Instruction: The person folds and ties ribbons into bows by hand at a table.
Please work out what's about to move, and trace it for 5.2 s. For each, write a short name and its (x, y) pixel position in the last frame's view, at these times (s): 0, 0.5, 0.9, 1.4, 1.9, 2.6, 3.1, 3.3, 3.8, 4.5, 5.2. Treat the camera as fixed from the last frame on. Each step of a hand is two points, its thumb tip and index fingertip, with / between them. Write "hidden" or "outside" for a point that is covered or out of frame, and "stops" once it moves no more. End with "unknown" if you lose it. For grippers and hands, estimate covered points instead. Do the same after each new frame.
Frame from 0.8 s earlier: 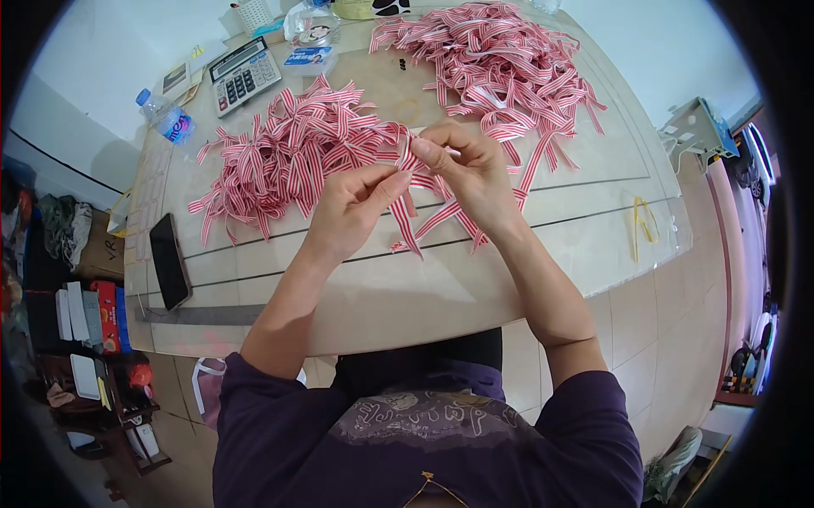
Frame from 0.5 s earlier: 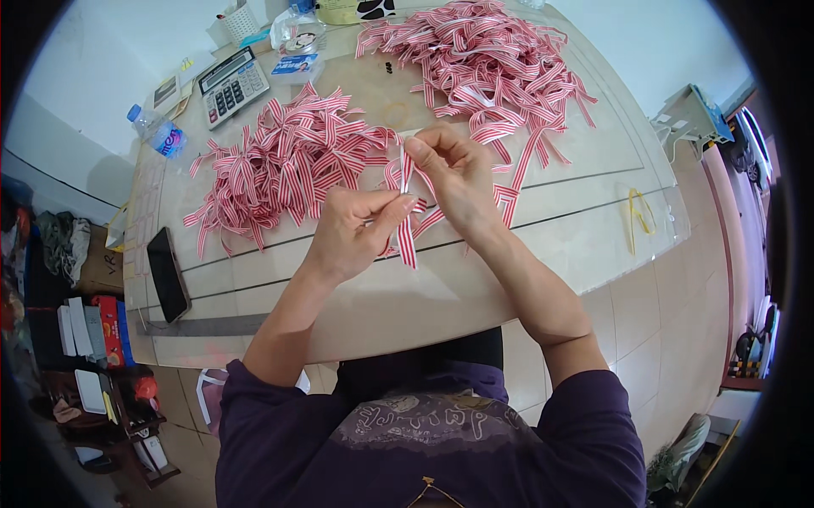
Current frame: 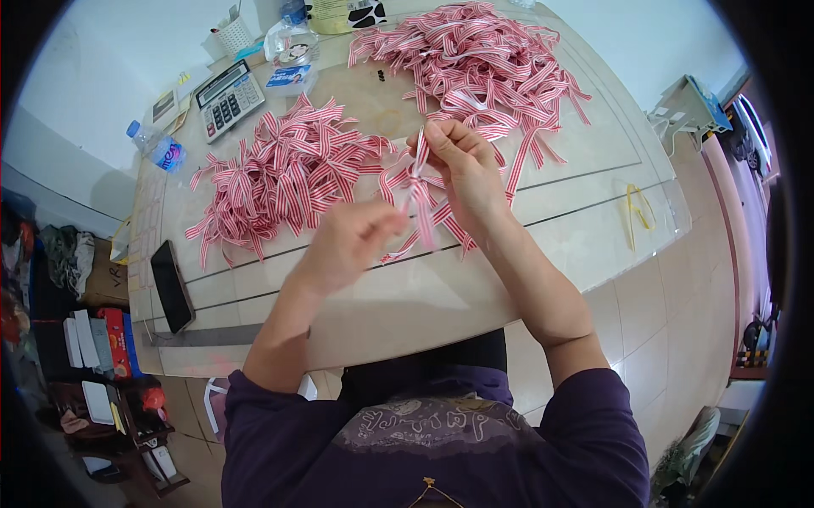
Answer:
red-and-white striped ribbon: (416, 182) (258, 131) hidden hidden hidden hidden hidden hidden hidden hidden hidden
red-and-white striped ribbon: (399, 163) (423, 152) (366, 170) (325, 203) (343, 183) (348, 217) (336, 235) (342, 206) (328, 198) (344, 207) (306, 217)
left hand: (391, 215)/(389, 232) (260, 156)/(260, 148) (317, 186)/(313, 170) (294, 207)/(307, 222) (275, 200)/(294, 214) (285, 250)/(308, 246) (284, 243)/(297, 222) (320, 222)/(333, 209) (327, 211)/(333, 194) (351, 226)/(353, 214) (308, 221)/(308, 201)
right hand: (431, 125)/(421, 135) (440, 167)/(441, 163) (383, 150)/(383, 142) (355, 214)/(354, 215) (423, 163)/(404, 180) (428, 162)/(410, 183) (378, 197)/(362, 204) (361, 197)/(345, 199) (342, 203)/(329, 197) (359, 191)/(351, 203) (322, 209)/(323, 212)

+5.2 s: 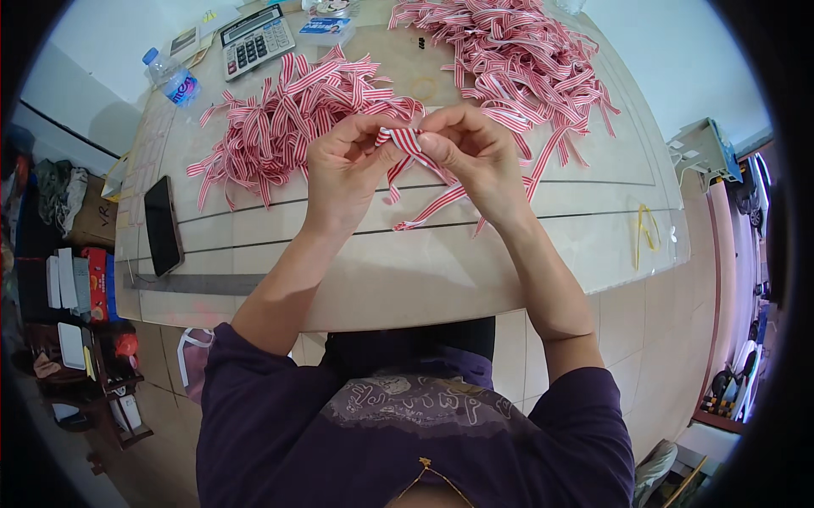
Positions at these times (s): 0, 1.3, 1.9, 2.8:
red-and-white striped ribbon: (402, 137) (415, 125) (437, 142) (460, 164)
left hand: (399, 144)/(403, 121) (389, 125)/(406, 127) (422, 151)/(430, 168) (457, 176)/(458, 192)
right hand: (430, 130)/(425, 136) (455, 110)/(444, 123) (455, 110)/(448, 128) (536, 107)/(554, 46)

